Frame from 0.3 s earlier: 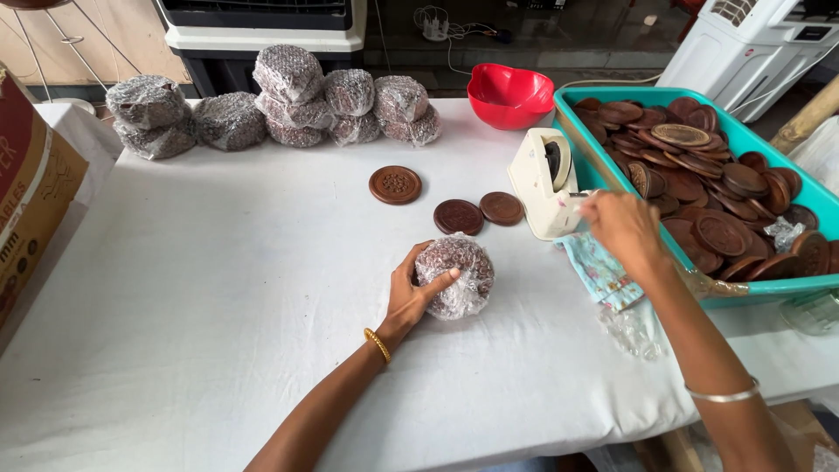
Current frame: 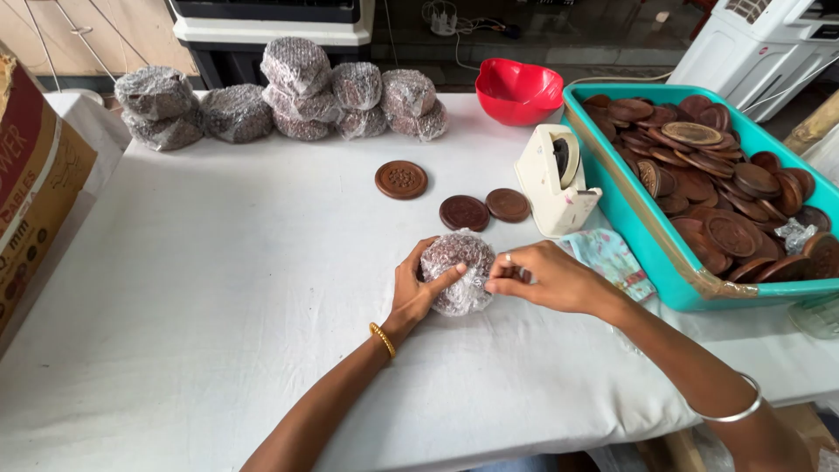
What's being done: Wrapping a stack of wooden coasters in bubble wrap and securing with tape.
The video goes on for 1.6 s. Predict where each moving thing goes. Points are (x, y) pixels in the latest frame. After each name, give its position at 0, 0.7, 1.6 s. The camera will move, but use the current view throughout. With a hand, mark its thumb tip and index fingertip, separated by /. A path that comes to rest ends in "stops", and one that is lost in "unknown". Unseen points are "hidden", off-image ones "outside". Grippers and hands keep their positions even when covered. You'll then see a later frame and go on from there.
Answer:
bubble-wrapped stack of wooden coasters: (458, 271) (456, 277) (429, 257)
strip of clear tape: (484, 282) (466, 276) (454, 256)
left hand: (465, 270)/(446, 243) (464, 271)/(444, 244) (429, 249)/(410, 228)
right hand: (489, 292)/(494, 285) (473, 282)/(488, 275) (467, 261)/(488, 260)

